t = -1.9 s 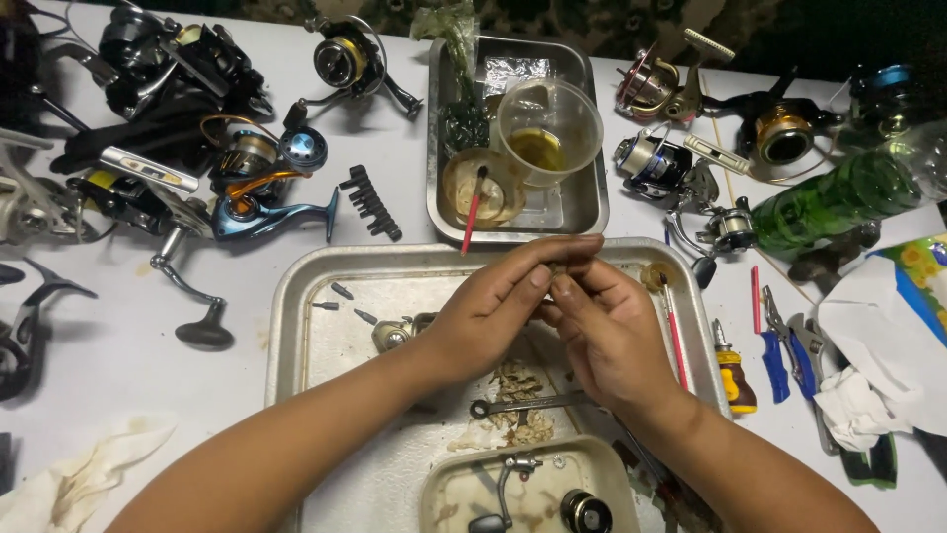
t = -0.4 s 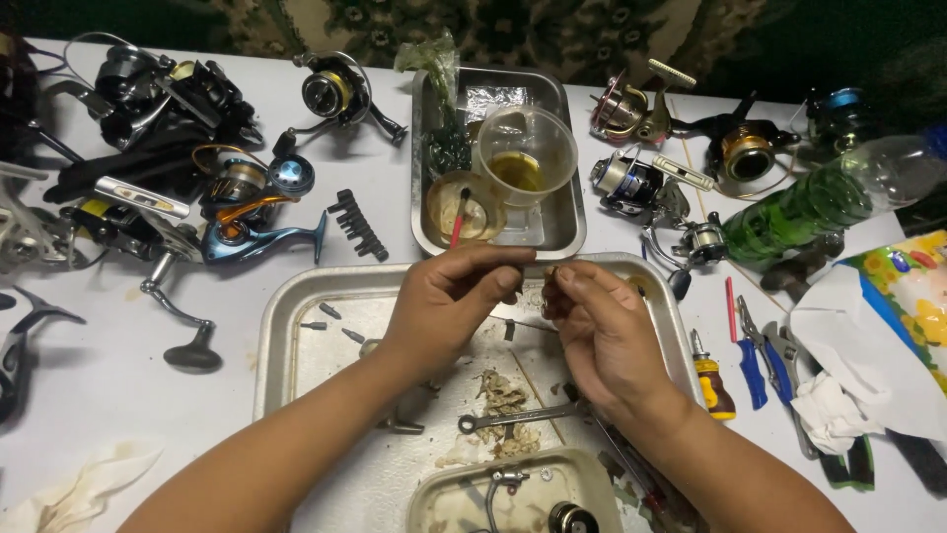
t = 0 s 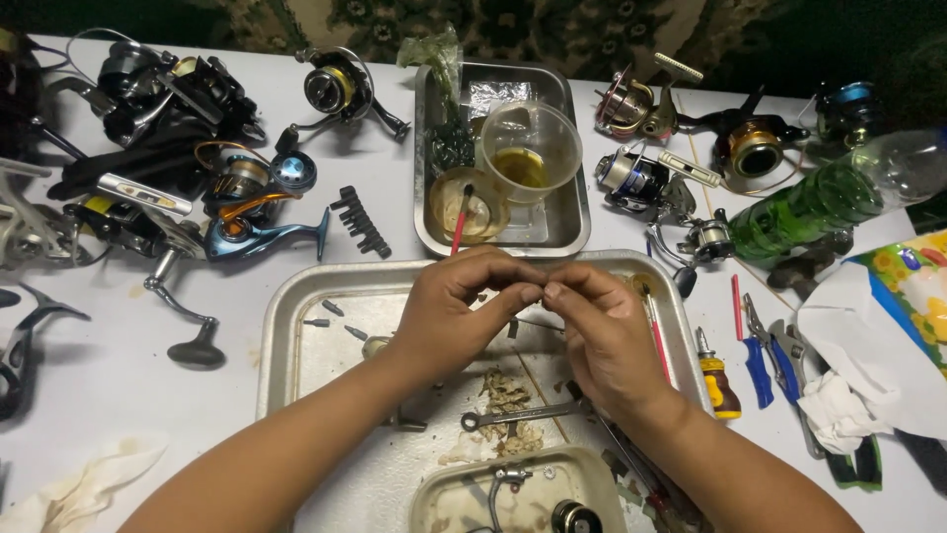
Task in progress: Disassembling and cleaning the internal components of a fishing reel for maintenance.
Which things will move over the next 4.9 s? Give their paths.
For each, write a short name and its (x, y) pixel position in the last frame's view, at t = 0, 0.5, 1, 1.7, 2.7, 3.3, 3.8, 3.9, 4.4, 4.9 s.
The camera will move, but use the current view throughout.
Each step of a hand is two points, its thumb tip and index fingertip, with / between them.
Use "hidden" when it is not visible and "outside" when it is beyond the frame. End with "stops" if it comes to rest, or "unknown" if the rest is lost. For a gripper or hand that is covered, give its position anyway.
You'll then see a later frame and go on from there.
left hand: (540, 291)/(540, 276) (533, 290)/(536, 277) (538, 293)/(541, 277) (539, 287)/(550, 275) (532, 281)/(536, 270) (526, 277)/(532, 264) (533, 277)/(536, 261) (530, 272)/(534, 258) (535, 284)/(535, 265) (541, 290)/(545, 276)
right hand: (546, 286)/(543, 273) (554, 283)/(547, 276) (543, 292)/(532, 287) (544, 296)/(529, 278) (557, 286)/(544, 274) (538, 285)/(538, 268) (555, 270)/(548, 260) (546, 271)/(541, 261) (544, 284)/(536, 277) (543, 293)/(526, 285)

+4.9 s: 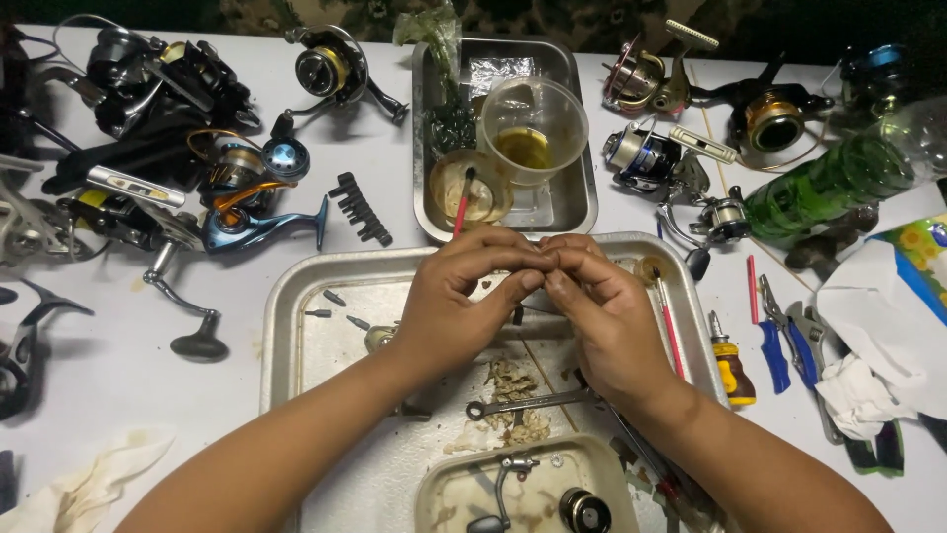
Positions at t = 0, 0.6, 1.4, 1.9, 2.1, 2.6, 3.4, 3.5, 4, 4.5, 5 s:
small metal reel part: hidden hidden (540, 267) (533, 268) (533, 264) (522, 252) (543, 263) hidden hidden hidden hidden
left hand: (543, 278)/(547, 263) (538, 273)/(542, 251) (511, 251)/(524, 241) (522, 258)/(528, 250) (524, 259)/(527, 250) (510, 240)/(527, 225) (540, 274)/(546, 249) (543, 278)/(545, 251) (524, 268)/(527, 264) (525, 275)/(520, 282) (528, 287)/(528, 276)
right hand: (546, 280)/(528, 272) (541, 270)/(523, 258) (550, 273)/(552, 275) (551, 266)/(554, 266) (536, 278)/(539, 275) (537, 267)/(546, 264) (549, 257)/(556, 250) (544, 264)/(551, 256) (532, 278)/(535, 259) (532, 284)/(530, 277) (527, 282)/(531, 276)

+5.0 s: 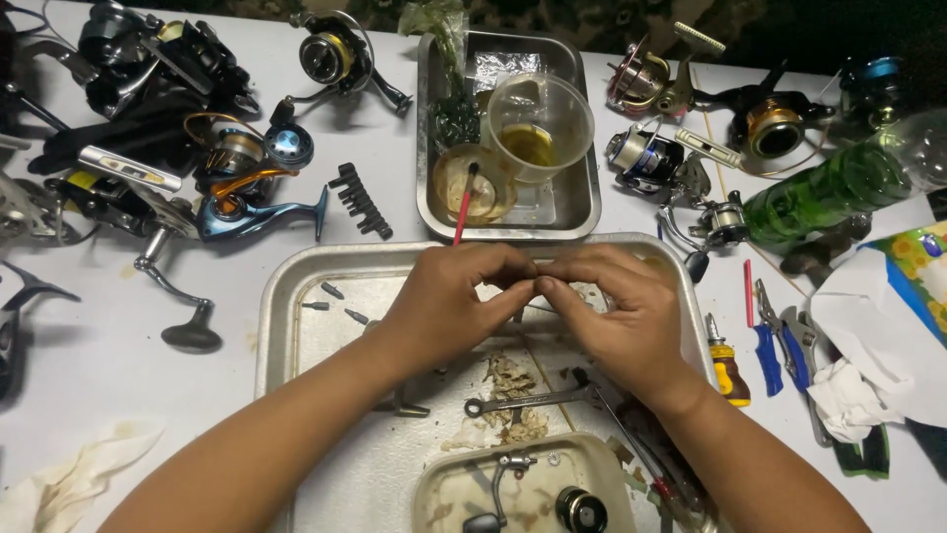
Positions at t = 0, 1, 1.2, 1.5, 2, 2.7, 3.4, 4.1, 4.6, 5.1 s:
left hand: (536, 285)/(536, 274) (536, 282)/(545, 253) (531, 277)/(540, 262) (534, 281)/(539, 262) (529, 281)/(536, 263) (533, 268)/(541, 256) (531, 278)/(537, 269) (536, 268)/(541, 259) (529, 268)/(533, 248) (526, 261)/(536, 211)
right hand: (536, 280)/(541, 274) (550, 266)/(546, 275) (548, 269)/(548, 277) (554, 261)/(552, 267) (538, 268)/(545, 266) (543, 266)/(551, 251) (533, 285)/(535, 278) (538, 263)/(541, 268) (538, 273)/(544, 269) (545, 267)/(549, 254)

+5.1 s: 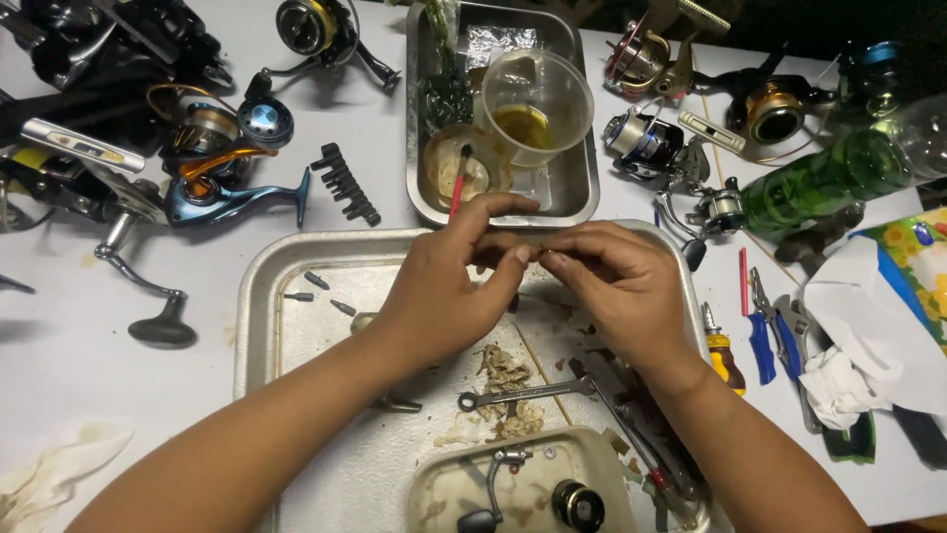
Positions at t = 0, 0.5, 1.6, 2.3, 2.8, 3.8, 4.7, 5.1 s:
small metal reel part: (537, 253) (542, 261) hidden (553, 266) (542, 262) hidden (546, 254) (541, 256)
left hand: (527, 252)/(538, 198) (536, 261)/(554, 245) (546, 272)/(557, 259) (548, 269)/(549, 264) (538, 253)/(542, 259) (540, 276)/(549, 256) (536, 269)/(547, 235) (533, 266)/(544, 230)
right hand: (545, 258)/(550, 244) (549, 263)/(550, 254) (551, 260)/(545, 260) (564, 267)/(564, 260) (558, 262)/(555, 254) (551, 260)/(544, 260) (555, 252)/(540, 256) (551, 256)/(537, 252)

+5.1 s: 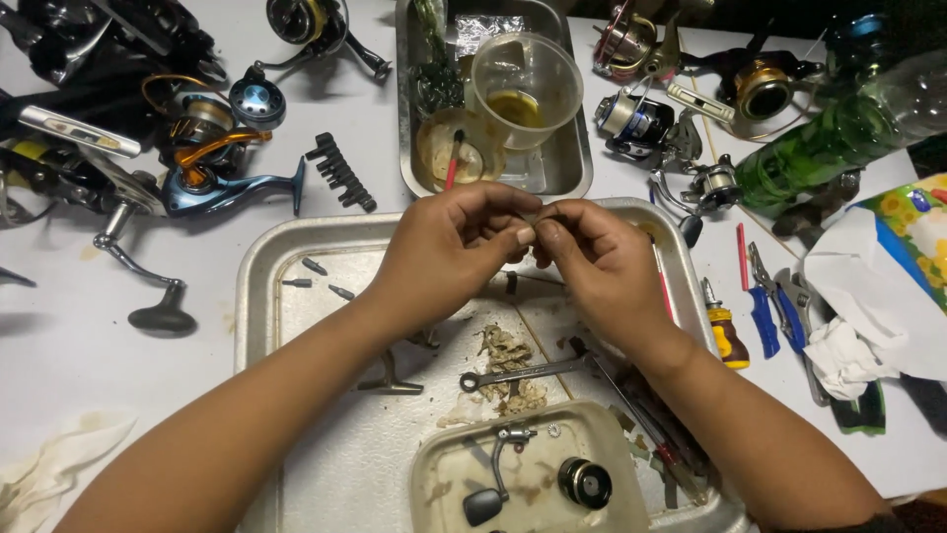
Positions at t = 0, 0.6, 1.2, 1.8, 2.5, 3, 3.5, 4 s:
small dark sandpaper strip: hidden hidden (561, 217) (538, 216) (536, 219) (505, 270) (477, 318) (477, 318)
left hand: (526, 233)/(536, 198) (532, 234)/(539, 204) (540, 240)/(544, 226) (520, 219)/(523, 210) (526, 233)/(536, 226) (466, 176)/(484, 192) (526, 229)/(527, 212) (501, 200)/(513, 181)
right hand: (544, 225)/(530, 224) (553, 224)/(536, 224) (550, 226)/(541, 230) (548, 225)/(551, 201) (548, 222)/(538, 217) (521, 248)/(520, 243) (535, 239)/(533, 196) (568, 249)/(538, 208)

